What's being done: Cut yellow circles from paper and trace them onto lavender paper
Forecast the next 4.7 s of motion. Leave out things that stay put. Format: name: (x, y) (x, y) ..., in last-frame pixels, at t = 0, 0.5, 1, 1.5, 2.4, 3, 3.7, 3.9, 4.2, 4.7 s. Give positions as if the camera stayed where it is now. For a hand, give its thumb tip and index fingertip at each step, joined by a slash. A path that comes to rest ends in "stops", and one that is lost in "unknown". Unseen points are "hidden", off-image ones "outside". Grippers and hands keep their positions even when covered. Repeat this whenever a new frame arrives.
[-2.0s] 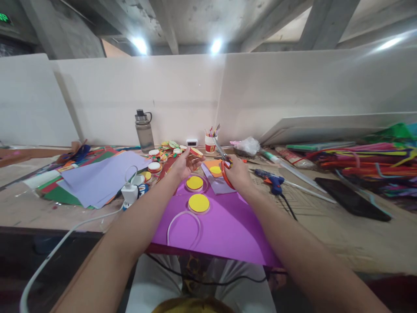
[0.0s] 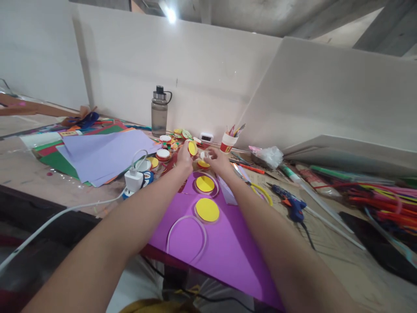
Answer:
small yellow-topped stack of paper circles: (202, 147) (203, 148) (207, 148) (206, 148) (205, 149) (195, 146) (206, 156) (186, 159) (204, 167) (204, 167)
small white-topped stack of paper circles: (204, 156) (206, 147) (209, 147) (205, 143) (207, 148) (207, 157) stops
right hand: (205, 158)/(206, 149) (206, 151)/(211, 140) (208, 152)/(209, 140) (217, 145)/(218, 140) (208, 153)/(210, 143) (208, 162)/(208, 156) (232, 147)/(229, 146) (245, 157)/(242, 155) (241, 177)/(246, 174) (245, 187)/(245, 183)

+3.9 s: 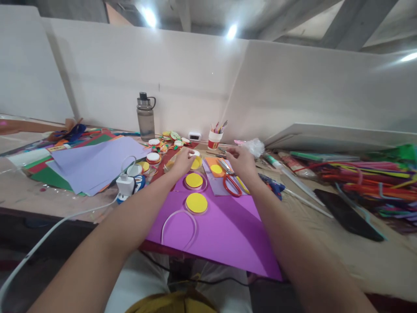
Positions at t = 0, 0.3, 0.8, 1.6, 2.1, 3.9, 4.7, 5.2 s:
red and yellow scissors: (231, 178) (231, 178) (233, 174) (251, 139) (247, 149) hidden (232, 156) (238, 170)
small yellow-topped stack of paper circles: (173, 161) (189, 167) stops
curled pink paper strip: (196, 183) (196, 183) (196, 183) (196, 183) (196, 183) (200, 177) (186, 138) (199, 147)
left hand: (195, 156)/(196, 155) (192, 159)/(194, 159) (191, 160)/(193, 161) (190, 155)/(190, 158) (194, 151)/(196, 152) (197, 173)/(201, 173) (193, 138)/(188, 140) (195, 145)/(191, 146)
right hand: (227, 152)/(224, 151) (227, 171)/(231, 167) (231, 179)/(232, 176) (234, 154)/(242, 146) (240, 154)/(243, 146) unknown

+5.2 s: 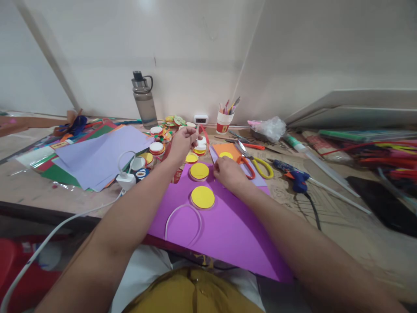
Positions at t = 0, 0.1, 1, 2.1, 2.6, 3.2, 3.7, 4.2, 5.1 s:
single yellow paper circle: (226, 156) (226, 156) (226, 156) (226, 156) (226, 156) (226, 156) (221, 161) (235, 154) (235, 153)
curled white paper strip: (183, 225) (183, 225) (167, 275) (228, 206) (213, 260) stops
curled pink paper strip: (204, 134) (201, 131) (197, 129) (205, 148) hidden hidden hidden hidden hidden
left hand: (199, 132)/(195, 133) (196, 131)/(193, 132) (201, 133)/(196, 134) (210, 137)/(209, 145) (216, 165)/(214, 167) (207, 148)/(203, 156) (210, 147)/(206, 153) (215, 152)/(208, 154) unknown
right hand: (218, 167)/(216, 168) (220, 162)/(218, 164) (199, 295)/(203, 294) (215, 195)/(211, 196) (215, 207)/(208, 181) (223, 160)/(224, 152) (219, 163)/(221, 164) (243, 150)/(236, 154) (243, 150)/(235, 154)

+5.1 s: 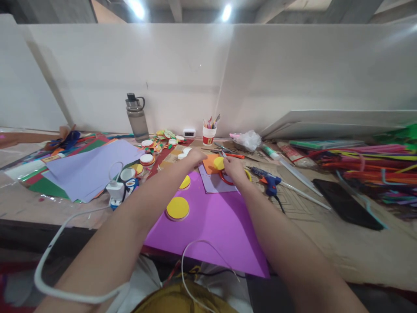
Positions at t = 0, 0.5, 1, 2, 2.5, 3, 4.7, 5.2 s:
single yellow paper circle: (219, 163) (219, 161) (218, 163) (207, 170) stops
orange paper square: hidden hidden (202, 145) (203, 148) (191, 141) (193, 144) (188, 148) (198, 154)
medium yellow-topped stack of paper circles: (184, 182) (184, 182) (184, 182) (184, 182) (181, 179) (195, 162) (185, 181) (190, 180)
right hand: (225, 160)/(220, 164) (226, 158)/(220, 161) (223, 158)/(219, 158) (214, 154)/(212, 157) (178, 189)/(179, 172) (194, 169)/(200, 150) (187, 190)/(183, 173) (192, 189)/(186, 174)

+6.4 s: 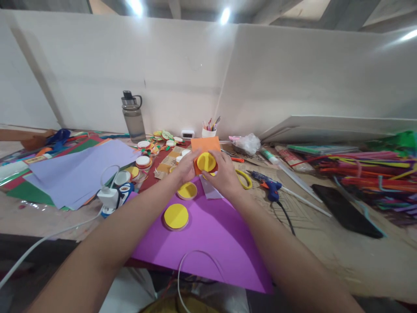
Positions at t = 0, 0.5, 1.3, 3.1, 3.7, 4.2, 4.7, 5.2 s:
orange paper square: (206, 151) (203, 148) (207, 160) hidden (190, 149) stops
medium yellow-topped stack of paper circles: (206, 163) (204, 158) (216, 152) (188, 187) (186, 187) stops
left hand: (206, 149)/(208, 148) (203, 157)/(204, 145) (202, 149)/(207, 148) unknown
right hand: (205, 170)/(207, 152) (204, 166)/(214, 145) (213, 161)/(224, 141) (189, 196)/(185, 178) (184, 198)/(182, 181) (183, 196)/(183, 181) (182, 195)/(183, 178) (181, 200)/(182, 185)

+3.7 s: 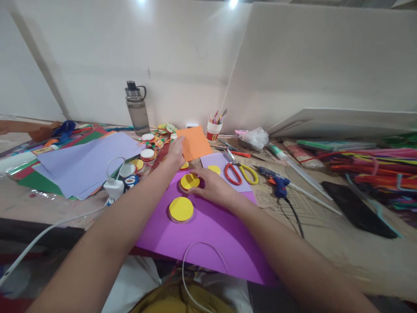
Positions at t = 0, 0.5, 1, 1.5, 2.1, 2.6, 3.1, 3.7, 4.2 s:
single yellow paper circle: (214, 170) (214, 170) (214, 170) (214, 170) (213, 169) (211, 156) (214, 155) (213, 151) (217, 151)
orange paper square: (195, 143) (195, 144) (195, 145) (196, 145) (196, 140) (204, 143) (218, 140) stops
left hand: (186, 136)/(187, 134) (186, 138)/(189, 137) (187, 137)/(189, 136) (186, 138)/(190, 138) (184, 133)/(190, 131) (194, 134)/(202, 132) (218, 151)/(216, 137) (216, 147)/(212, 133) (218, 146)/(219, 145)
right hand: (188, 191)/(187, 175) (187, 190)/(187, 175) (187, 188)/(187, 171) (185, 194)/(186, 179) (212, 172)/(213, 166) (217, 153)/(218, 154) (218, 152)/(220, 153) (220, 151)/(222, 149) (223, 151)/(227, 151)

